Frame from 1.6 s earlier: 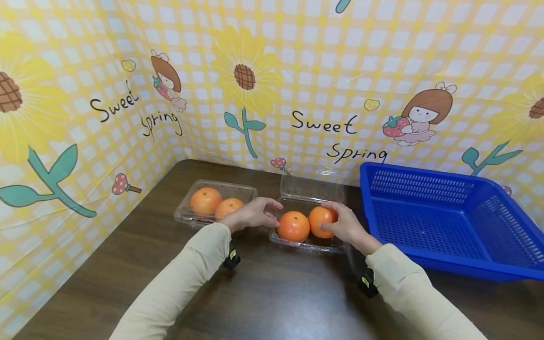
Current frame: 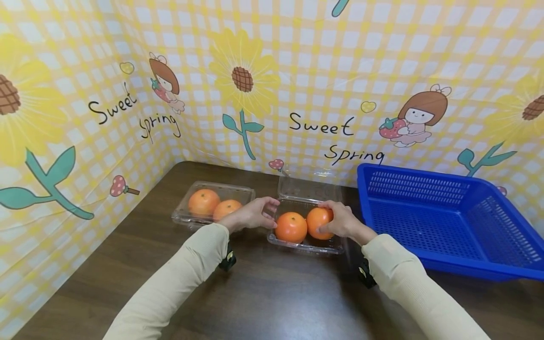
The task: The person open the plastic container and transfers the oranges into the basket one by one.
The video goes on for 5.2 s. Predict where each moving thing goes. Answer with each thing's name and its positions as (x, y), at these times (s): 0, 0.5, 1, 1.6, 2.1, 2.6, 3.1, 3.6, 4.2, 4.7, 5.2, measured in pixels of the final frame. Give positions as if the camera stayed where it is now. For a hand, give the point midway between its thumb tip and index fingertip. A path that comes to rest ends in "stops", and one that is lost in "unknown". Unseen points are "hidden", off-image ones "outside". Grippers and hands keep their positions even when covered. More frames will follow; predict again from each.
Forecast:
orange: (320, 223) (321, 224) (321, 224) (322, 224) (322, 223) (322, 221) (323, 220) (323, 219) (326, 214) (334, 207) (360, 197)
right hand: (309, 217) (308, 218) (307, 219) (306, 216) (306, 217) (306, 215) (307, 214) (308, 213) (311, 207) (318, 200) (346, 189)

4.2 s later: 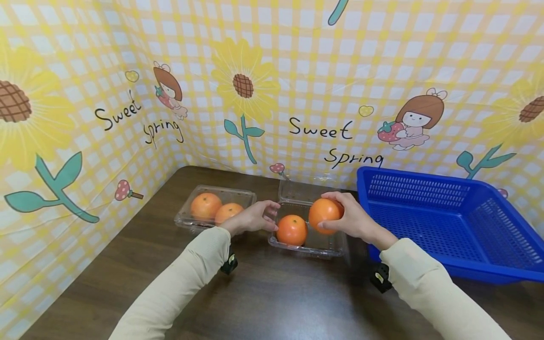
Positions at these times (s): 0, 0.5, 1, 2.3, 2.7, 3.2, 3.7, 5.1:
orange: (326, 216) (332, 209) (356, 199) (403, 175) (400, 176) (398, 179) (392, 186) (383, 212)
right hand: (310, 209) (317, 202) (344, 191) (393, 165) (391, 167) (389, 170) (383, 177) (378, 183)

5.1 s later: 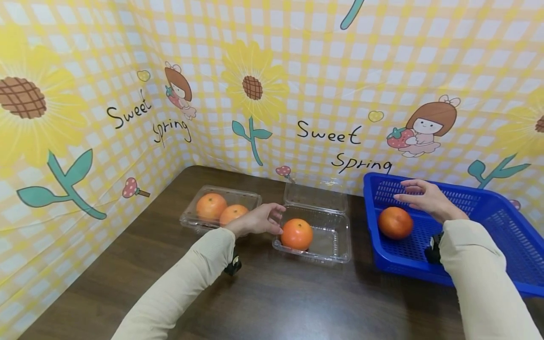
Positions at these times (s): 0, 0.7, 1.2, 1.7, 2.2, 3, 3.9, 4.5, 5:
right hand: (387, 189) (382, 174) (357, 174) (334, 177) (315, 187) (295, 208) (288, 222) stops

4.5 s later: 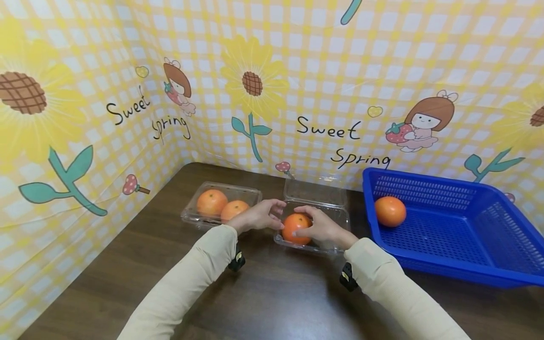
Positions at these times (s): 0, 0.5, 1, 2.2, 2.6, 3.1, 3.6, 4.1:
orange: (297, 230) (297, 229) (298, 229) (299, 230) (300, 230) (301, 228) (310, 222) (327, 215)
right hand: (285, 221) (285, 219) (286, 219) (288, 222) (289, 222) (291, 219) (300, 214) (315, 206)

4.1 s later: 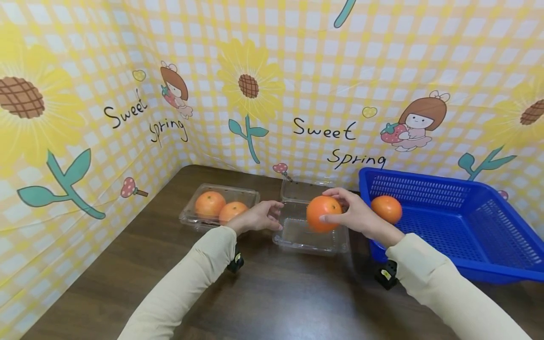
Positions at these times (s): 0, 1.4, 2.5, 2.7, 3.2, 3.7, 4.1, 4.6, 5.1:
orange: (324, 214) (389, 184) (413, 178) (419, 178) (426, 181) (430, 192) (430, 196) (424, 206) (426, 214)
right hand: (312, 206) (378, 173) (404, 170) (410, 169) (420, 174) (420, 183) (419, 190) (413, 197) (416, 191)

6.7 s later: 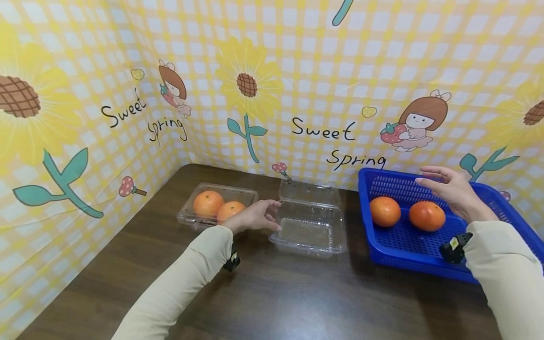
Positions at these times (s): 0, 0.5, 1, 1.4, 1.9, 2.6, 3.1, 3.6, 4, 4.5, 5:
left hand: (272, 215) (272, 203) (271, 192) (261, 186) (237, 187) (201, 199) (193, 207) (191, 210) stops
right hand: (404, 173) (385, 178) (364, 184) (359, 194) (337, 216) (273, 240) (238, 239) (231, 220) (231, 214) (228, 218) (229, 219)

